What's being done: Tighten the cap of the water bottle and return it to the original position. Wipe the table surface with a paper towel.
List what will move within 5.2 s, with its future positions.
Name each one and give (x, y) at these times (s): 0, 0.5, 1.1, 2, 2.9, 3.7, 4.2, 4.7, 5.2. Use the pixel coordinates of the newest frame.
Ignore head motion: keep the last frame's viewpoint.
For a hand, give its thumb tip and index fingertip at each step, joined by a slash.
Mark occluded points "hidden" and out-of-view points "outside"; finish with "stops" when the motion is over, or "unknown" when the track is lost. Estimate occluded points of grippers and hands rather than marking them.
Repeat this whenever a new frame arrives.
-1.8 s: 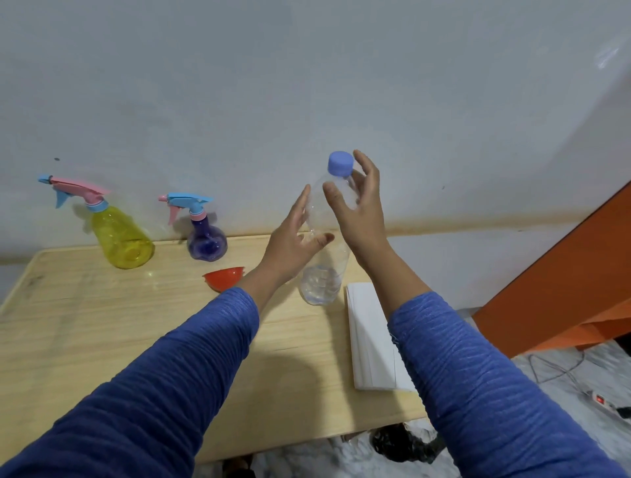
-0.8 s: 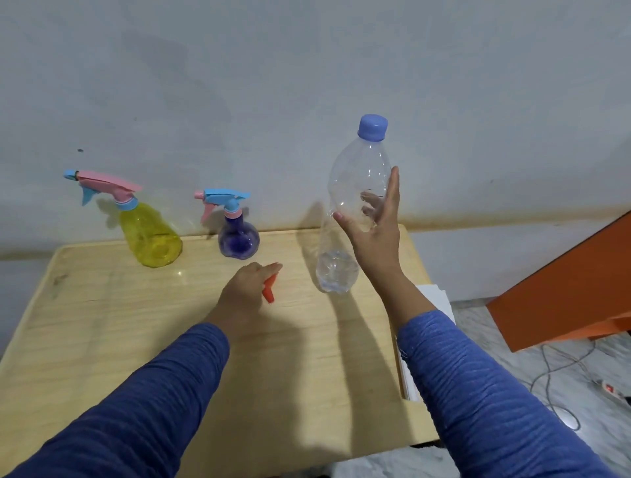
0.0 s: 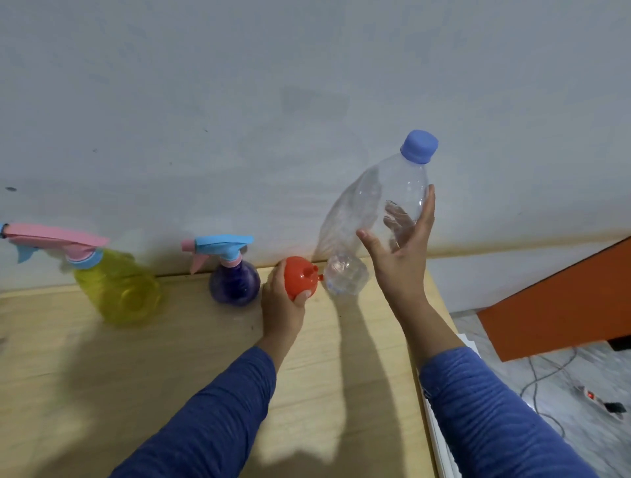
white paper towel: (461, 408) (461, 408) (461, 408) (461, 408) (494, 438) (416, 354) (272, 355) (250, 353) (257, 335)
left hand: (308, 291)/(284, 260) (308, 292)/(268, 271) (339, 330)/(327, 331) (446, 424)/(453, 402) (489, 412)/(503, 400) (379, 305)/(379, 302) (234, 353)/(239, 348) (228, 349)/(226, 324) (253, 346)/(243, 314)
right hand: (358, 232)/(425, 188) (357, 250)/(428, 201) (409, 343)/(409, 328) (457, 459)/(465, 423) (517, 442)/(507, 438) (468, 319)/(463, 318) (310, 338)/(302, 334) (278, 350)/(281, 320) (267, 351)/(277, 317)

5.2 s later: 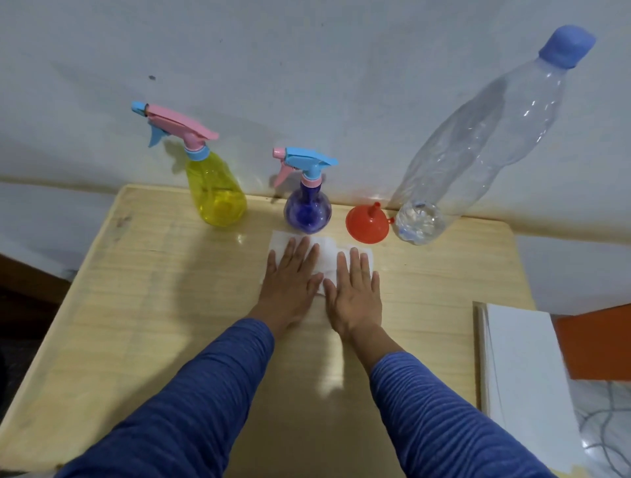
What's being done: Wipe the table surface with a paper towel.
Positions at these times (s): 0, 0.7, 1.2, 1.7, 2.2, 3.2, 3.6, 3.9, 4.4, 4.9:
white paper towel: (323, 260) (250, 263) (171, 276) (146, 287) (189, 303) (383, 356) (276, 356) (159, 370) (130, 405) (293, 431)
left hand: (318, 270)/(313, 240) (238, 271)/(231, 241) (157, 283)/(159, 254) (131, 303)/(131, 270) (168, 319)/(172, 288) (365, 372)/(372, 341) (252, 380)/(260, 345) (125, 399)/(139, 359) (98, 434)/(115, 393) (276, 463)/(278, 414)
right hand: (330, 277)/(344, 250) (258, 274)/(263, 246) (169, 292)/(180, 262) (150, 306)/(161, 274) (199, 322)/(209, 289) (396, 384)/(405, 349) (284, 384)/(294, 345) (163, 403)/(178, 359) (141, 442)/(155, 394) (310, 466)/(317, 418)

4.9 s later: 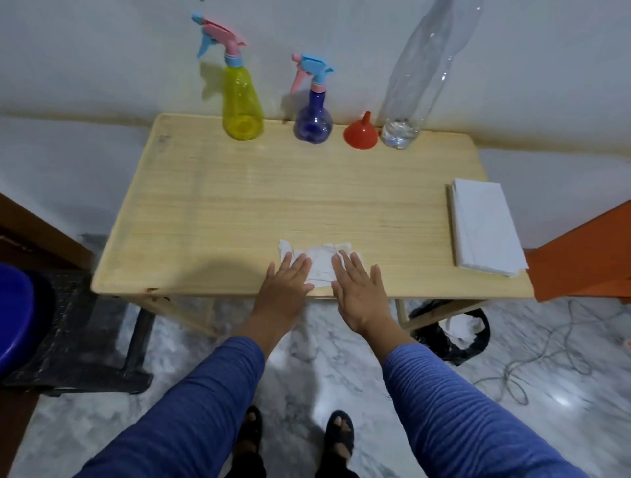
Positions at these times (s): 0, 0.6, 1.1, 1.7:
white paper towel: (319, 264) (367, 276) (405, 295) (579, 340)
left hand: (311, 279)/(308, 253) (349, 299)/(349, 286) (391, 274)/(399, 270) (574, 312)/(574, 312)
right hand: (335, 279)/(336, 254) (385, 294)/(375, 290) (438, 282)/(437, 272) (624, 327)/(621, 321)

